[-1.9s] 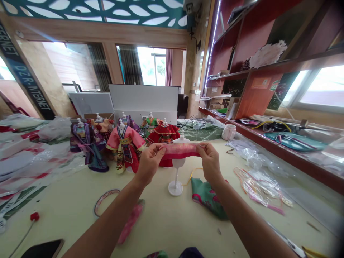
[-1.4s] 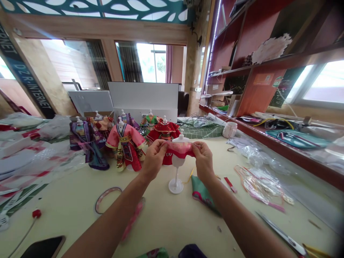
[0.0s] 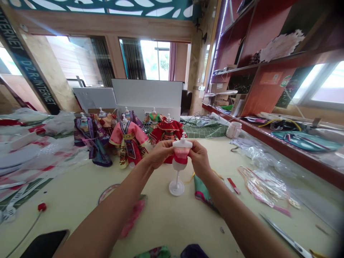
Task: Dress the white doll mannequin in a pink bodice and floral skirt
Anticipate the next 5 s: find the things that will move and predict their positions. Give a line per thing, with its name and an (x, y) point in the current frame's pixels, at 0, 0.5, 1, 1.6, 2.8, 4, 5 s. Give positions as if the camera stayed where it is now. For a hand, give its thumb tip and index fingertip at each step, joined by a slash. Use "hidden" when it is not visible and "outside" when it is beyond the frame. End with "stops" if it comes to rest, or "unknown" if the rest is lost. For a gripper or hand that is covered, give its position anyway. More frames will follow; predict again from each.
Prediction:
pink bodice strip: (181, 155) (183, 158) (179, 155) (169, 152) (171, 165) (174, 172) (175, 178)
white doll mannequin: (180, 165) (180, 167) (179, 166) (174, 162) (172, 178) (175, 183) (174, 188)
left hand: (182, 149)/(183, 147) (183, 152)/(183, 150) (184, 150)/(184, 148) (177, 156)/(165, 136) (174, 157)/(172, 148) (175, 165)/(171, 154) (172, 170)/(169, 155)
right hand: (185, 149)/(183, 145) (181, 152)/(177, 149) (185, 150)/(181, 147) (177, 150)/(175, 149) (177, 161)/(179, 162) (179, 165)/(182, 168) (185, 175)/(188, 179)

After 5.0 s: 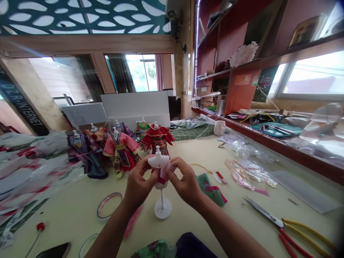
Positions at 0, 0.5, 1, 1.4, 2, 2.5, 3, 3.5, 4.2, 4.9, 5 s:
white doll mannequin: (161, 183) (159, 186) (156, 188) (155, 187) (155, 188) (157, 190) stops
left hand: (159, 169)/(156, 157) (156, 169)/(154, 160) (155, 171)/(151, 162) (152, 170)/(149, 161) (153, 170)/(148, 161) (158, 172)/(152, 163) (158, 173)/(154, 162) (158, 174)/(154, 164) (159, 174)/(154, 165) (162, 174)/(156, 164) (162, 175)/(156, 164)
right hand: (169, 171)/(171, 174) (166, 174)/(167, 178) (166, 177)/(166, 180) (169, 176)/(168, 178) (166, 177)/(167, 182) (163, 180)/(161, 184) (163, 177)/(161, 180) (163, 179)/(161, 182) (165, 179)/(160, 180) (167, 180)/(158, 174) (167, 180)/(158, 173)

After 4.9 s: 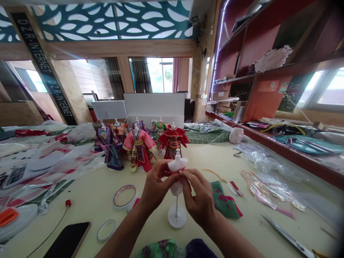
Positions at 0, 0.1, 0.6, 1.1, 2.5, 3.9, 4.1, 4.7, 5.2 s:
small white strip: hidden hidden hidden hidden (224, 176) hidden hidden (181, 180) (182, 182)
right hand: (185, 180)/(178, 173) (185, 180)/(178, 172) (183, 184)/(178, 173) (191, 181)/(183, 175) (228, 181)/(227, 183) (185, 181)/(182, 184) (185, 180)/(181, 181) (189, 187)/(184, 188) (184, 182)/(182, 187)

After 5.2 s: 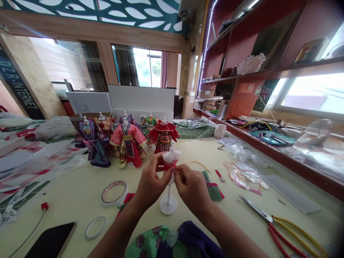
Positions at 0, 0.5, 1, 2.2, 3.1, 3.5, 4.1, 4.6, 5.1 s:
pink bodice strip: (170, 165) (171, 166) (171, 166) (173, 165) (173, 166) (170, 168) (171, 170) (168, 179) (168, 179)
small white strip: (175, 171) (175, 172) (175, 168) (178, 170) (187, 176) (192, 178) (214, 189) hidden hidden
left hand: (172, 168)/(168, 154) (171, 168)/(168, 155) (172, 167)/(168, 155) (174, 168)/(168, 155) (174, 168)/(165, 149) (175, 169)/(165, 150) (169, 172)/(157, 149) (159, 186)/(153, 171) (131, 203)/(131, 191)
right hand: (177, 171)/(175, 176) (181, 176)/(175, 175) (180, 172)/(175, 170) (182, 176)/(178, 172) (192, 183)/(188, 178) (194, 183)/(190, 176) (217, 193)/(215, 195) (241, 215)/(237, 214) (238, 219)/(236, 219)

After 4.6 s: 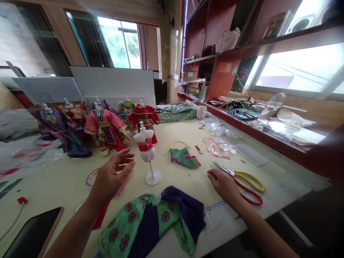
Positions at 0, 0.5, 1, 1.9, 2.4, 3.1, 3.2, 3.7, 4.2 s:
pink bodice strip: (145, 145) (145, 145) (145, 145) (145, 155) (136, 148) (145, 156) (144, 157) (138, 149) (140, 145)
left hand: (136, 160)/(132, 150) (110, 177)/(111, 169) (84, 189)/(87, 184) (144, 158)/(143, 149) (128, 145)/(129, 147) (141, 164)/(142, 153) (140, 165)/(142, 160) (124, 147)/(125, 150) (132, 133)/(135, 135)
right hand: (211, 174)/(209, 175) (209, 177)/(209, 179) (210, 175)/(210, 174) (183, 164)/(181, 166) (167, 151)/(166, 154) (152, 145)/(153, 148) (151, 145)/(151, 148) (151, 145)/(151, 148) (144, 140)/(142, 136)

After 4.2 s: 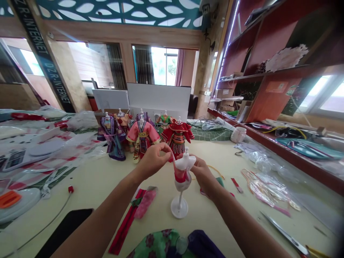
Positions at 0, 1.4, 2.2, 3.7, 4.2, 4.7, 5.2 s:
pink bodice strip: (180, 173) (182, 175) (183, 178) (217, 204) (210, 200) (208, 189) (207, 189)
white doll mannequin: (183, 183) (184, 181) (186, 183) (214, 218) (205, 214) (204, 202) (203, 190)
left hand: (171, 153)/(172, 155) (185, 171)/(178, 160) (187, 175)/(186, 164) unknown
right hand: (182, 164)/(179, 158) (183, 158)/(184, 158) (193, 160)/(193, 160) (233, 204)/(244, 216) (231, 214)/(233, 221) (226, 207)/(224, 210) (216, 187)/(215, 191)

